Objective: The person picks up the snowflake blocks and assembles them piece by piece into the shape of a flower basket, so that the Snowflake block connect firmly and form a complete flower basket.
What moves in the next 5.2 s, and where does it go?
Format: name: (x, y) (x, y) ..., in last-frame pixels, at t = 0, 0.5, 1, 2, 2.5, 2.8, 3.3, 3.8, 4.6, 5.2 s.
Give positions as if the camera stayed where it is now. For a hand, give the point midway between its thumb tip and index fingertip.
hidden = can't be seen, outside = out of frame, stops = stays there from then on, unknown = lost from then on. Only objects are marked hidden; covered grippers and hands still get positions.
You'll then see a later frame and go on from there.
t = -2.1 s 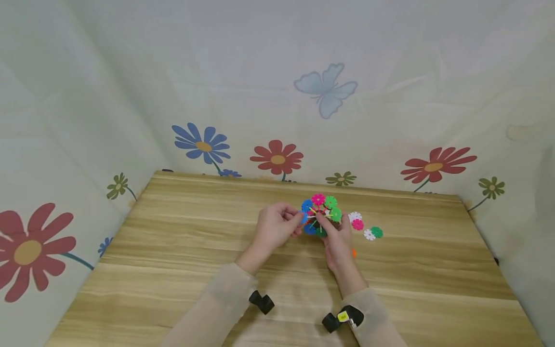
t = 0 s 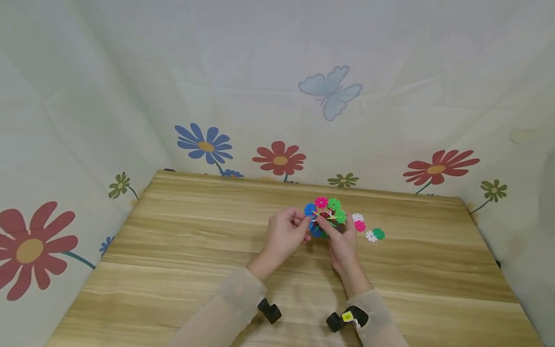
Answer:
multicolored snowflake block flower basket: (324, 217) (321, 217) (339, 225) (339, 225) (327, 223) (326, 224) (325, 224) (327, 227) (337, 224) (352, 217)
pink snowflake block: hidden hidden hidden (306, 215) (305, 221) (309, 222) (307, 224) (309, 228) (319, 218) (342, 205)
left hand: (301, 220) (299, 211) (307, 210) (297, 214) (296, 217) (298, 218) (299, 220) (302, 224) (309, 209) (311, 212)
right hand: (316, 212) (324, 215) (331, 218) (330, 217) (314, 216) (314, 215) (313, 215) (315, 218) (323, 221) (341, 215)

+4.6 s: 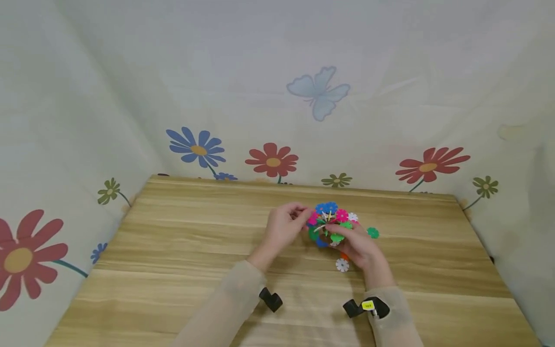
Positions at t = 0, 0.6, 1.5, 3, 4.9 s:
multicolored snowflake block flower basket: (330, 225) (346, 217) (330, 221) (313, 228) (273, 219)
pink snowflake block: (313, 219) (335, 205) (320, 207) (299, 214) (262, 207)
blue snowflake block: hidden (315, 222) (300, 220) (296, 228) (257, 216)
left hand: (302, 210) (305, 213) (291, 216) (288, 220) unknown
right hand: (316, 222) (335, 215) (317, 217) (299, 221) (296, 225)

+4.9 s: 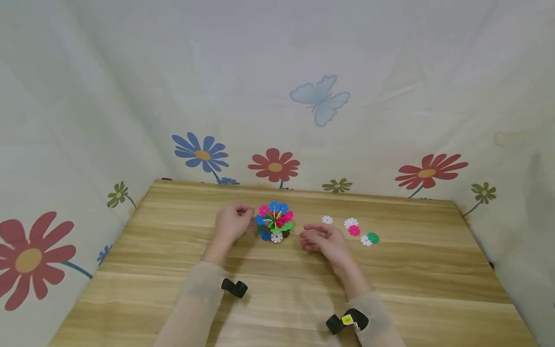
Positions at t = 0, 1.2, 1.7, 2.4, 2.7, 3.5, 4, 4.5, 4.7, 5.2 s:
blue snowflake block: hidden (342, 245) (341, 247) (328, 238) (324, 234) (328, 233) (329, 233) (327, 232) (328, 232) (332, 235)
white snowflake block: (366, 240) (366, 240) (365, 240) (357, 233) (342, 235) stops
right hand: (298, 228) (355, 238) (353, 238) (347, 231) (333, 231) stops

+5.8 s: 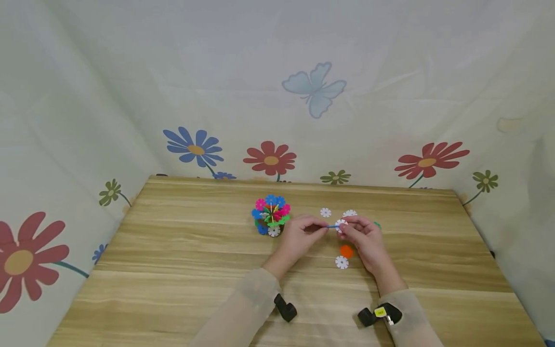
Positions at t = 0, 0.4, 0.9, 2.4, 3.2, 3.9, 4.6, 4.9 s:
blue snowflake block: (334, 227) (344, 228) (347, 224) (337, 225) (336, 228) (336, 224) (350, 224) hidden
white snowflake block: (341, 227) (352, 225) (356, 222) (348, 224) (347, 225) (343, 223) (358, 223) (364, 223)
orange snowflake block: (346, 252) (346, 252) (345, 252) (328, 228) (328, 231) (327, 226) (339, 224) (343, 221)
left hand: (320, 226) (329, 239) (338, 249) (319, 225) (320, 228) (318, 223) (326, 245) (329, 259)
right hand: (331, 221) (342, 221) (346, 219) (332, 221) (328, 223) (336, 219) (338, 220) (341, 219)

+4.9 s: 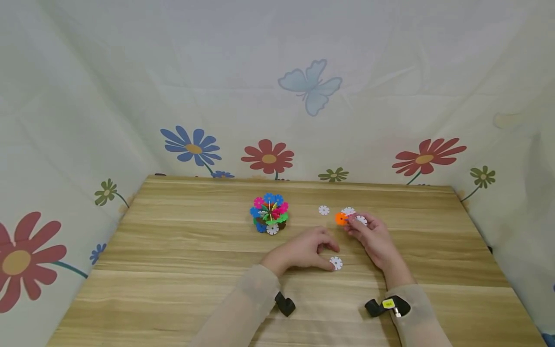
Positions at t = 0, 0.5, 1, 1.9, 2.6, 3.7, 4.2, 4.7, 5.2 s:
white snowflake block: (362, 221) (361, 222) (358, 226) (357, 229) (358, 221) (356, 222) (355, 224) (353, 226) (354, 230)
white snowflake block: (336, 262) (333, 259) (336, 256) (325, 229) (327, 226) stops
left hand: (328, 257) (322, 256) (330, 253) (318, 228) (318, 226) (318, 230) (318, 230) (318, 229) (318, 225)
right hand: (339, 217) (337, 216) (331, 222) (330, 225) (331, 222) (329, 220) stops

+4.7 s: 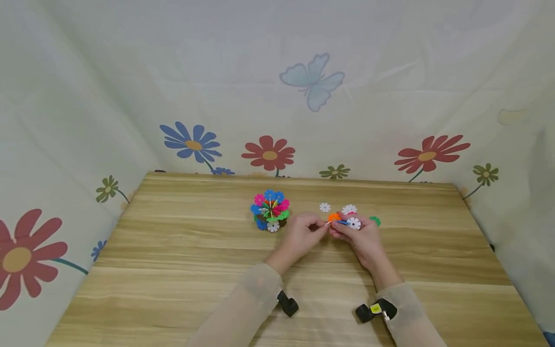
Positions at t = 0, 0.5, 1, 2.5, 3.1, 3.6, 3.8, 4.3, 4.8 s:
white snowflake block: (354, 224) (355, 227) hidden (353, 235) (353, 235) (357, 228) (356, 229) (354, 237) (382, 233)
orange snowflake block: (334, 218) (336, 220) (337, 222) (343, 219) (343, 220) (342, 222) (342, 223) (342, 224) (374, 214)
white snowflake block: (328, 223) (328, 222) (330, 224) (333, 220) (333, 223) (332, 226) (331, 227) (333, 224) (365, 213)
white snowflake block: (325, 207) (325, 207) (325, 207) (318, 227) (323, 224) (326, 228) (325, 229) (325, 224) (357, 209)
left hand: (319, 227) (319, 222) (320, 223) (309, 223) (314, 220) (317, 224) (317, 224) (316, 219) (326, 210)
right hand: (326, 218) (327, 217) (329, 216) (332, 217) (331, 219) (327, 223) (326, 223) (331, 220) (359, 215)

